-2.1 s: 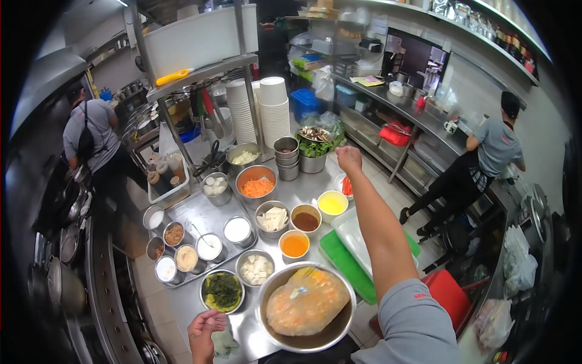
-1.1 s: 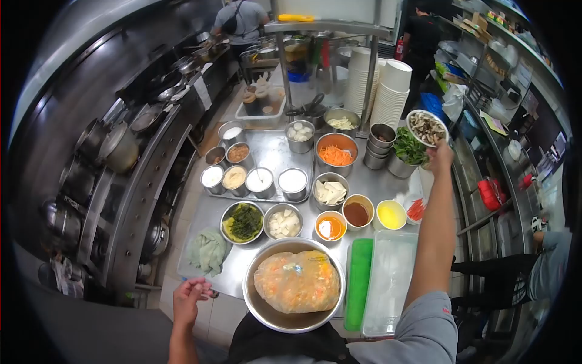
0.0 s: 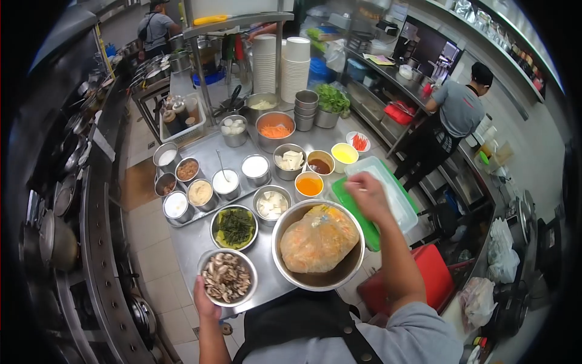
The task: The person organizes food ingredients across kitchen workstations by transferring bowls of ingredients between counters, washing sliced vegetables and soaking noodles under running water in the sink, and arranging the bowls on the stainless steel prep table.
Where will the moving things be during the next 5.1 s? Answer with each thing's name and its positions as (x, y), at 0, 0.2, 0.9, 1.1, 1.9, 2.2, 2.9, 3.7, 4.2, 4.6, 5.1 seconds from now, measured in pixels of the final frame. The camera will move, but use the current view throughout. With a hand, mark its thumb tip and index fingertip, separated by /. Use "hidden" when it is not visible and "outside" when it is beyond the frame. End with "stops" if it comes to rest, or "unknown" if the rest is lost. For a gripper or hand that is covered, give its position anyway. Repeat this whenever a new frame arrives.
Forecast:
steel bowl of sliced mushrooms: (226, 278) (244, 277) (257, 268) (257, 268) (257, 268) (257, 268) (257, 268) (257, 268) (257, 267) (246, 292) (255, 142)
steel cup of dark brown pieces: (306, 99) (306, 99) (306, 98) (305, 101) (317, 84) (238, 183) (213, 118) (229, 153) stops
left hand: (199, 273)/(211, 265) (218, 269)/(228, 265) (234, 282)/(230, 280) (235, 303)/(232, 303) (248, 252)/(248, 243) (207, 194)/(231, 168) (134, 294)/(138, 297) (156, 299)/(158, 295) (157, 273)/(163, 273) (164, 286)/(168, 288) (158, 309)/(162, 312)
right hand: (347, 187)/(350, 184) (379, 189)/(381, 191) (313, 100)/(314, 96) (312, 103)/(310, 100) (334, 91)/(332, 89) (279, 190)/(273, 181) (222, 125)/(223, 120) (220, 185)/(216, 173) (269, 284)/(270, 292) (267, 300)/(264, 293) (267, 146)/(266, 146)

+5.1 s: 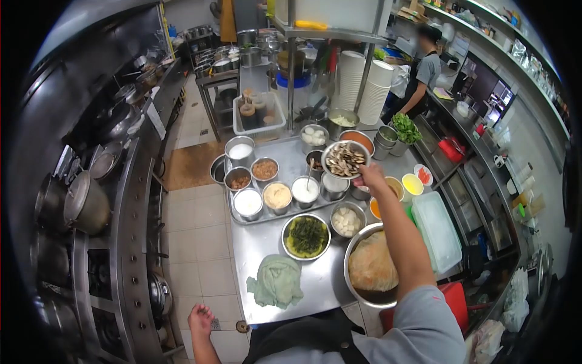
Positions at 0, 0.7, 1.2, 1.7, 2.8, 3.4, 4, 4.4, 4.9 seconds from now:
steel bowl of sliced mushrooms: (346, 159) (318, 153) stops
steel cup of chopped green onions: (387, 136) (387, 136) (382, 140) (384, 147) (371, 130) (208, 265) (222, 243) (262, 118) (268, 145)
left hand: (198, 302)/(202, 306) (201, 312)/(205, 316) (194, 310)/(200, 315) (197, 311)/(203, 315) (170, 271)/(184, 270) (193, 273)/(200, 266) (200, 256)/(201, 242) (178, 280)/(177, 277) (190, 344)/(191, 341)
right hand: (358, 166)/(355, 165) (372, 131)/(377, 133) (394, 139)/(393, 142) (396, 139)/(396, 143) (392, 117)/(391, 121) (221, 246)/(232, 242) (227, 221)/(236, 217) (276, 111)/(279, 116) (272, 136)/(277, 135)

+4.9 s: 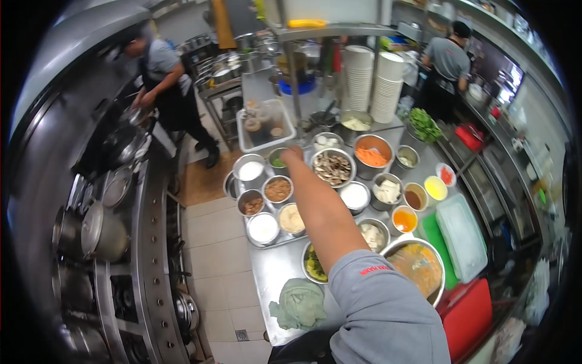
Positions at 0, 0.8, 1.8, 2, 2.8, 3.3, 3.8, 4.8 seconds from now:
steel cup of pale vegetable chunks: (406, 158) (405, 159) (422, 133) (403, 113) (224, 260) (283, 165) (298, 175) (305, 187)
left hand: outside/(218, 363) (210, 340)/(213, 340) (219, 350)/(220, 348) (200, 322)/(209, 316) (193, 306)/(198, 310) (210, 344)/(214, 347) (212, 346)/(216, 349) (199, 333)/(205, 333)
right hand: (282, 151)/(287, 149) (414, 157)/(416, 158) (433, 130)/(436, 131) (417, 106)/(420, 105) (235, 242)/(227, 232) (287, 144)/(285, 140) (299, 154)/(300, 153) (226, 195)/(226, 190)

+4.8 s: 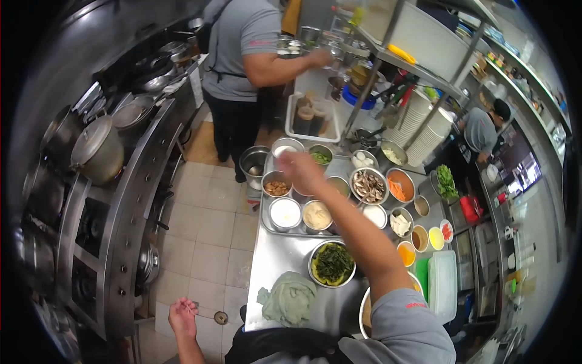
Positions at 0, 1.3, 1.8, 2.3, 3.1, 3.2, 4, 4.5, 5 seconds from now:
steel cup of thin yellowish strips: (420, 207) (420, 207) (420, 207) (420, 207) (421, 207) (421, 207) (447, 167) (130, 274) (62, 243)
left hand: (177, 297)/(182, 299) (223, 287)/(239, 255) (273, 303)/(250, 255) (318, 298)/(294, 230) (209, 306)/(200, 301) (208, 309)/(199, 305) (178, 341)/(172, 340) (146, 355)/(147, 357) (150, 363)/outside
right hand: (282, 167)/(281, 163) (236, 277)/(236, 277) (250, 274)/(245, 270) (307, 251)/(303, 243) (432, 201)/(433, 201) (430, 207)/(432, 206) (461, 168)/(466, 164) (138, 263)/(147, 268) (60, 231)/(62, 230)

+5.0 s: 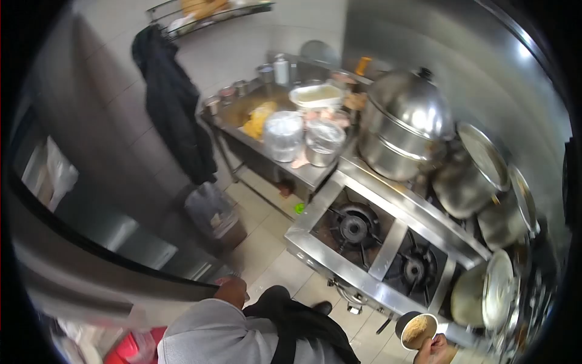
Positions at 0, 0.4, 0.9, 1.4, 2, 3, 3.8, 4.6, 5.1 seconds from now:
steel cup of thin yellowish strips: (417, 330) (392, 251) (313, 220) (335, 165) (304, 69) (299, 94) (297, 93) (307, 94) (341, 205)
chrome faucet handle: hidden hidden hidden (295, 82) (295, 82) (294, 79) (291, 71) (294, 81) hidden
left hand: (242, 290)/(237, 287) (247, 319)/(246, 315) (233, 254)/(232, 252) (244, 147)/(246, 148) (283, 90)/(284, 90) (294, 83)/(297, 85) (288, 77)/(287, 77) (293, 89)/(295, 84) (299, 47)/(301, 49)
right hand: (431, 337)/(429, 344) (408, 241)/(415, 247) (322, 204)/(328, 206) (345, 150)/(346, 153) (304, 56)/(308, 59) (303, 81)/(303, 85) (300, 80)/(301, 83) (312, 72)/(313, 75) (340, 188)/(333, 191)

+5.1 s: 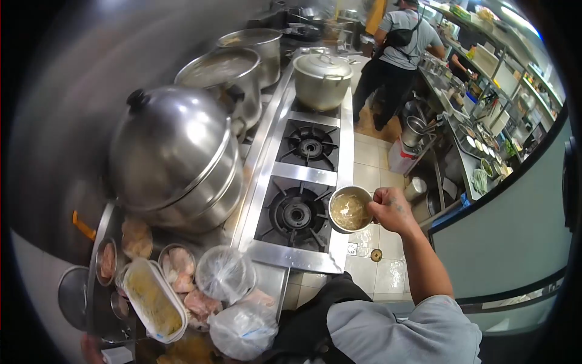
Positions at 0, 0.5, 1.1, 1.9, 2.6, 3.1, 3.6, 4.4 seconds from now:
steel cup of thin yellowish strips: (351, 209) (378, 161) (404, 172) (450, 135) (465, 128) (486, 121) (481, 119) (472, 126)
left hand: (85, 337)/(86, 332) (282, 237)/(275, 237) (395, 167)/(393, 164) (448, 126)/(446, 125) (466, 110)/(464, 111) (470, 117)/(470, 117) stops
right hand: (371, 202)/(375, 208) (390, 157)/(393, 161) (411, 168)/(412, 172) (456, 138)/(457, 142) (471, 132)/(471, 135) (490, 125)/(490, 127) (484, 123)/(482, 123) (474, 129)/(474, 132)

